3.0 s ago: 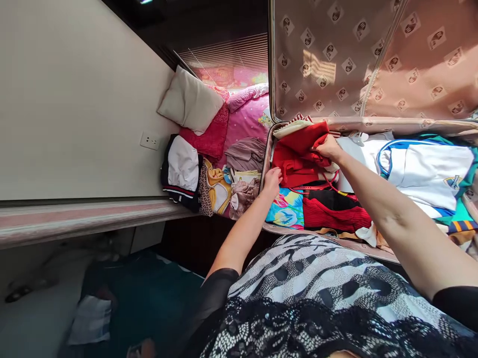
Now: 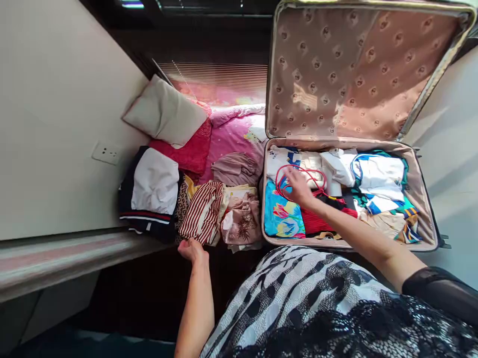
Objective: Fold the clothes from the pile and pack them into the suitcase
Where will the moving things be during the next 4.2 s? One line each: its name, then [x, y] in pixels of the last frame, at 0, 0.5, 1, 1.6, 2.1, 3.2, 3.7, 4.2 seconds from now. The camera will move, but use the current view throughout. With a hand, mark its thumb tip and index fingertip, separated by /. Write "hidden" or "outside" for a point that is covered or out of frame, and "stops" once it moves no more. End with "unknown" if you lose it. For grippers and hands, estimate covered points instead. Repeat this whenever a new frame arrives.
white polo shirt with blue trim: [379, 181] [379, 181] [382, 181] [377, 183] [414, 180] [316, 181] [191, 205] [200, 214]
white printed T-shirt: [340, 164] [340, 164] [337, 165] [334, 166] [327, 168] [342, 168] stops
left hand: [193, 238]/[186, 237] [285, 194]/[283, 190] unknown
right hand: [281, 190]/[280, 173] [342, 176]/[341, 169] [344, 183]/[350, 170] [375, 171]/[371, 170] [430, 171]/[416, 165] [346, 205]/[340, 181] [323, 203]/[317, 189] [342, 196]/[339, 190]

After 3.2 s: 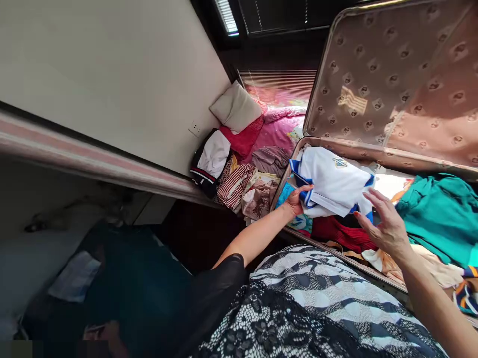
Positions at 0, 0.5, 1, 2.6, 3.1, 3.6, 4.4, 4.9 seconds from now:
white polo shirt with blue trim: [334, 183] [227, 172] [231, 182] [235, 186] stops
white hair dryer with red cord: [360, 192] [360, 192] [360, 192] [284, 85] [258, 133] [261, 144] [266, 149] [266, 149]
dark green garment: [441, 217] [441, 217] [441, 217] [441, 217] [441, 217] [441, 217] [451, 213] [451, 219]
left hand: [312, 186]/[315, 184] [226, 182]/[230, 179] [228, 196]/[224, 192] [273, 122]/[273, 114] [255, 149]/[256, 146] [252, 155]/[254, 149] [281, 201]/[281, 197] [299, 214]/[296, 210]
right hand: [355, 214]/[359, 188] [331, 204]/[333, 191] [365, 210]/[367, 206] [385, 237]/[387, 236] [374, 267]/[378, 267] [374, 264]/[376, 261] [403, 204]/[425, 205] [455, 216]/[449, 212]

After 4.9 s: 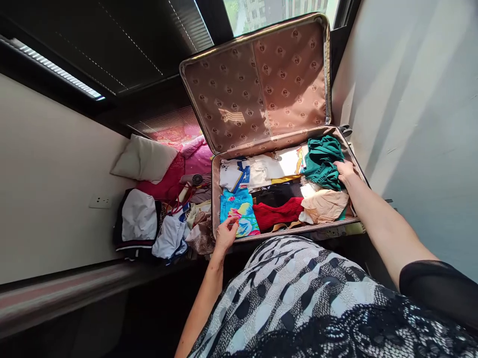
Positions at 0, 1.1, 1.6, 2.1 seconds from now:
dark green garment: [324, 162] hidden [313, 159] [292, 203]
left hand: [239, 222]/[239, 219] [255, 220]/[253, 217] [270, 189]/[272, 190] [264, 189]/[279, 196]

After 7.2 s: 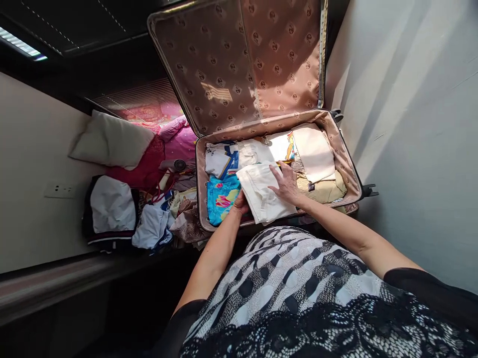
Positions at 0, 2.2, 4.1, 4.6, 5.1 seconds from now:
folded white cloth: [265, 191] [134, 227] [129, 227] stops
bright blue floral garment: [223, 198] [223, 198] [142, 200] [154, 222] [123, 233]
left hand: [251, 183]/[258, 187] [106, 241]/[105, 232] [160, 220]/[159, 211] [175, 237]/[166, 233] unknown
right hand: [271, 186]/[271, 169] [287, 185]/[290, 181] [284, 185]/[284, 175] [284, 186]/[284, 174] [265, 197]/[261, 188]

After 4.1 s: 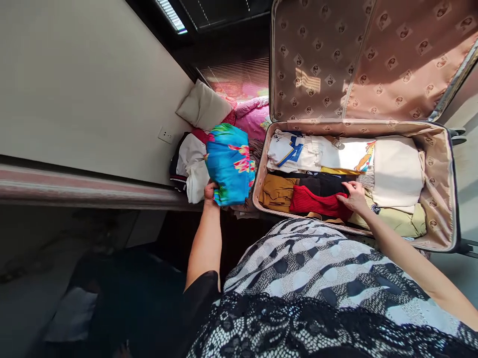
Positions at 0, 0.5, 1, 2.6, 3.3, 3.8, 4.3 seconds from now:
bright blue floral garment: [230, 164] [230, 184] [229, 187] [229, 187] hidden hidden hidden
red knit and black clothes bundle: [320, 201] [320, 201] [316, 201] [235, 188] stops
mustard yellow garment: [278, 192] [278, 192] [278, 192] [278, 192] [282, 193] [285, 197] [291, 195]
left hand: [224, 183]/[224, 175] [226, 201]/[221, 195] unknown
right hand: [337, 194]/[341, 184] [338, 195]/[341, 183] [313, 199]/[311, 188] [305, 190]/[310, 182] [297, 193]/[301, 185] [302, 216]/[297, 211] [324, 195]/[324, 195]

